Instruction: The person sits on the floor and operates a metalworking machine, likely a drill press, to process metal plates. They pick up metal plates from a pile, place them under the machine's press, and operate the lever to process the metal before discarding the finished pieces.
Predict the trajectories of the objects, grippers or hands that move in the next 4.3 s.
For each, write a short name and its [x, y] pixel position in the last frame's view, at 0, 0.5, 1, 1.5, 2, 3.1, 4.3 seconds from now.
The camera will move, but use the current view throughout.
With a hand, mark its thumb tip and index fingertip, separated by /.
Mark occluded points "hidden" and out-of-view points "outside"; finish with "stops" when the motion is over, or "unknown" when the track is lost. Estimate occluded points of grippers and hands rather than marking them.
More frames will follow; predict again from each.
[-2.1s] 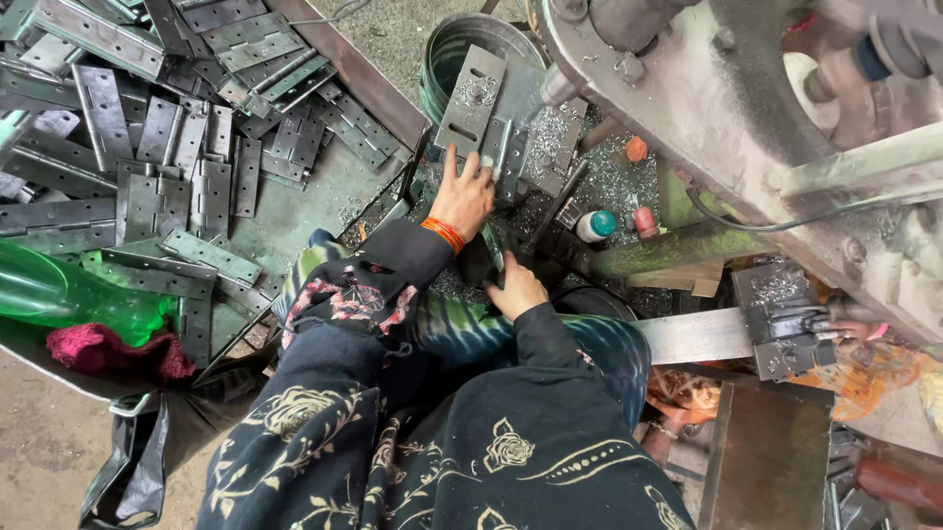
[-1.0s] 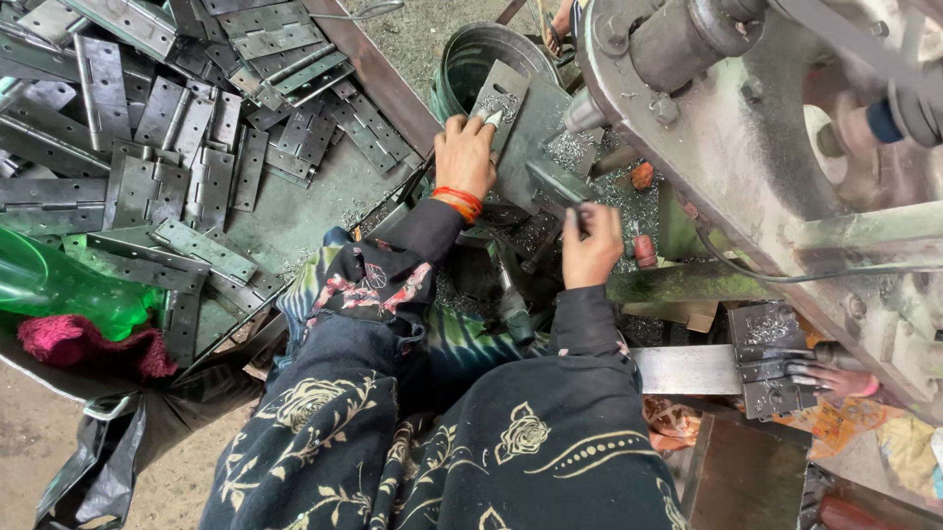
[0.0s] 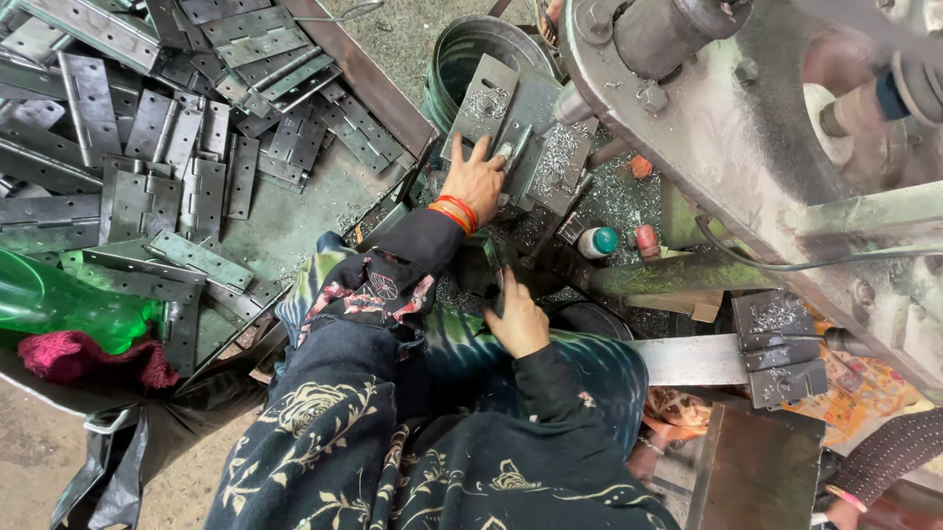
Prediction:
bent metal lever handle: [495, 277] [487, 270] [483, 282] [490, 274] [499, 270] [491, 259] [494, 256]
steel hinge with holes: [517, 155] [519, 146] [522, 135] [529, 125] [532, 117] [535, 91] [535, 91]
left hand: [497, 195]/[495, 176] [500, 188]/[494, 180] [502, 175]/[497, 169] [514, 163]/[511, 159] [509, 176]/[503, 164] [314, 198]/[309, 179] [301, 206]/[310, 185]
right hand: [487, 309]/[510, 265] [478, 307]/[505, 266] [469, 313]/[496, 282] [479, 310]/[503, 278] [490, 298]/[510, 267] [490, 291]/[511, 256] [490, 288]/[510, 251]

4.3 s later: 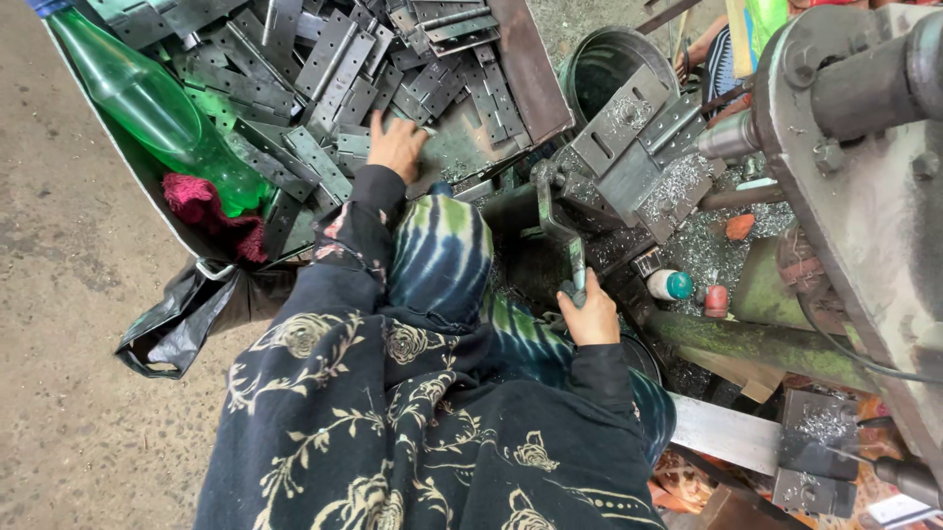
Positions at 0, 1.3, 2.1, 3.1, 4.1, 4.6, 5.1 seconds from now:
bent metal lever handle: [576, 265] [588, 268] [580, 269] [572, 276] [566, 277] [575, 277] [554, 280]
steel hinge with holes: [368, 144] [461, 111] [632, 169] [640, 165] [659, 143] [668, 139] [680, 129]
left hand: [407, 153]/[423, 137] [461, 141]/[460, 90] [601, 202]/[620, 190] [608, 194]/[603, 187] [631, 173]/[634, 162] [628, 185]/[622, 172] [640, 172]/[636, 157]
right hand: [560, 294]/[590, 267] [558, 296]/[592, 269] [551, 300]/[587, 270] [544, 300]/[582, 271] [538, 306]/[574, 281] [552, 298]/[584, 275] [526, 308]/[563, 288]

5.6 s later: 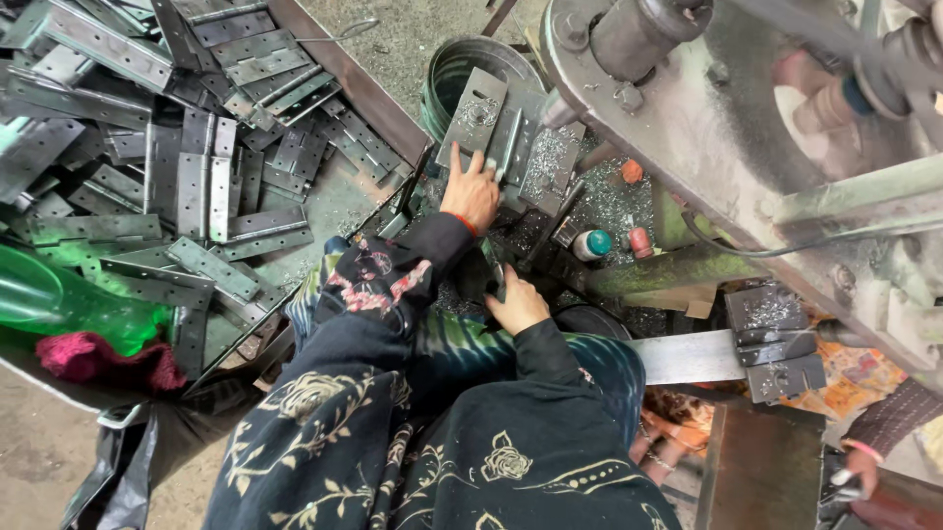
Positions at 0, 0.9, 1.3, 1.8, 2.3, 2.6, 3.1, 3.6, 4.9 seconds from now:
bent metal lever handle: [494, 268] [500, 279] [500, 279] [500, 279] [477, 290] [490, 282] [484, 286] [493, 278] [486, 273]
steel hinge with holes: [511, 146] [505, 175] [527, 188] [500, 168] [504, 164] [512, 158] [516, 141] [521, 136] [522, 103]
left hand: [497, 196]/[490, 184] [486, 172]/[481, 161] [476, 166]/[480, 136] [485, 216]/[486, 183] [481, 199]/[489, 179] [488, 191]/[486, 185] [499, 177]/[492, 169] [505, 171]/[502, 169] [474, 164]/[466, 146]
right hand: [487, 298]/[509, 263] [524, 242]/[546, 215] [555, 220]/[562, 210] [497, 260]/[511, 226] [463, 327]/[492, 289] [483, 312]/[503, 274] [475, 317]/[498, 285] [488, 304]/[508, 274] [478, 306]/[497, 273]

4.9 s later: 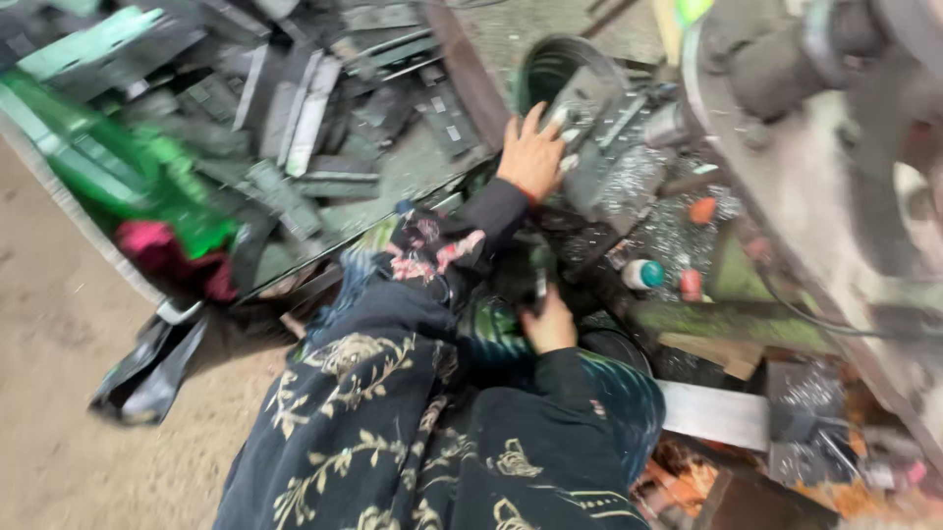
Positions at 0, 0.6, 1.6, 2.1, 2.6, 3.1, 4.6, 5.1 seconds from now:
bent metal lever handle: [539, 275] [548, 259] [560, 269] [555, 271] [526, 281] [542, 275] [534, 279] [544, 279]
steel hinge with holes: [337, 177] [337, 172] [594, 148] [599, 172] [602, 159] [600, 153] [608, 144] [614, 140]
left hand: [562, 165]/[559, 145] [345, 171]/[348, 157] [572, 158]/[589, 117] [558, 199]/[564, 189] [562, 192]/[562, 183] [573, 183]/[573, 170] stops
right hand: [522, 305]/[548, 278] [543, 287]/[563, 262] [543, 292]/[567, 261] [536, 299]/[568, 261] [503, 315]/[539, 287] [529, 303]/[558, 272] [515, 311]/[546, 279] [527, 308]/[557, 276]

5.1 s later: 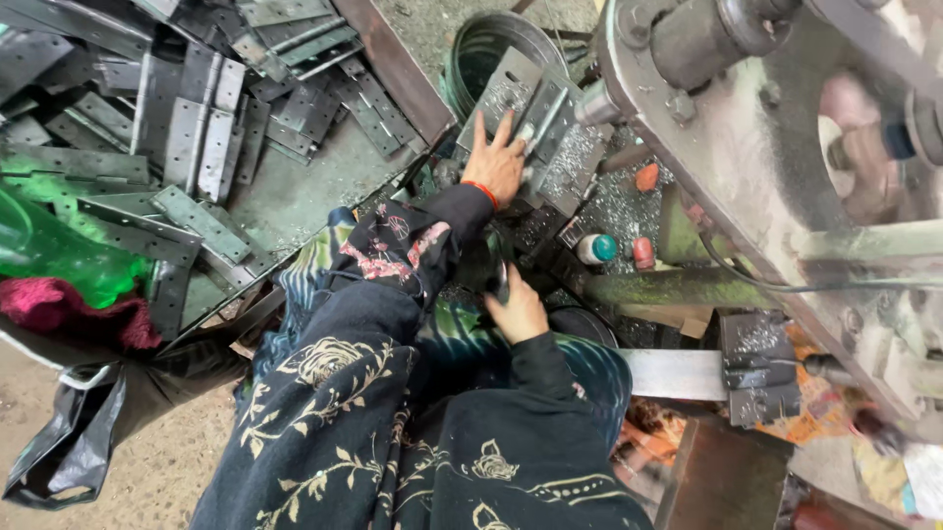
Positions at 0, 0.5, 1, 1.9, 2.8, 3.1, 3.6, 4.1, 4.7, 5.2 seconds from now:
bent metal lever handle: [500, 269] [493, 275] [487, 274] [497, 268] [501, 259] [501, 266] [503, 260] [502, 274] [502, 274] [474, 281]
steel hinge with holes: [547, 122] [556, 111] [560, 104] [545, 112] [540, 142] [533, 158] [540, 159] [558, 193] [526, 156] [525, 153]
left hand: [516, 171]/[512, 158] [525, 154]/[522, 143] [527, 148]/[525, 132] [494, 189]/[489, 179] [508, 191]/[499, 178] [495, 197]/[493, 184] [509, 189]/[518, 172] [514, 166]/[525, 155] [492, 208]/[500, 178] [495, 189]/[499, 175]
right hand: [487, 300]/[512, 264] [480, 305]/[507, 273] [472, 312]/[503, 275] [486, 298]/[515, 257] [488, 300]/[516, 255] [487, 299]/[515, 254] [488, 295]/[515, 255] [561, 218]/[571, 208] [514, 224]/[523, 193] [459, 312]/[488, 281]

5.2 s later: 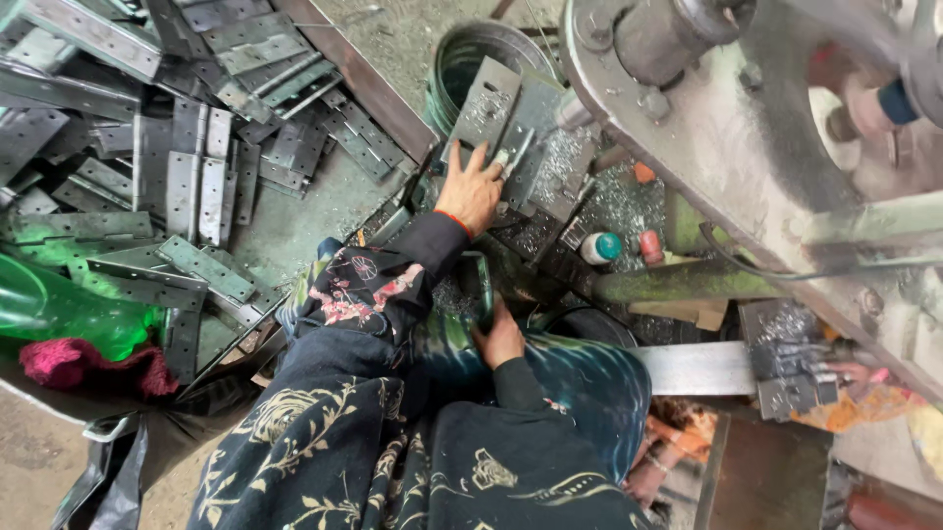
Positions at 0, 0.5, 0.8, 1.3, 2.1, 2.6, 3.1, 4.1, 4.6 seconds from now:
bent metal lever handle: [485, 289] [501, 272] [486, 282] [486, 287] [494, 278] [498, 272] [486, 270] [493, 231] [491, 204]
steel hinge with holes: [516, 158] [518, 141] [519, 135] [528, 125] [534, 107] [532, 105] [530, 89] stops
left hand: [492, 196]/[495, 181] [498, 176]/[493, 172] [495, 176]/[495, 164] [513, 160]/[510, 148] [517, 161]/[509, 139] [509, 160]/[507, 142] [503, 157]/[494, 139] [278, 328]/[258, 315] [269, 346]/[252, 335]
right hand: [473, 321]/[499, 287] [491, 302]/[514, 264] [478, 323]/[502, 289] [476, 321]/[504, 286] [485, 307]/[505, 274] [489, 306]/[514, 269] [478, 308]/[502, 275] [506, 266]/[512, 231] [504, 235]/[509, 205]

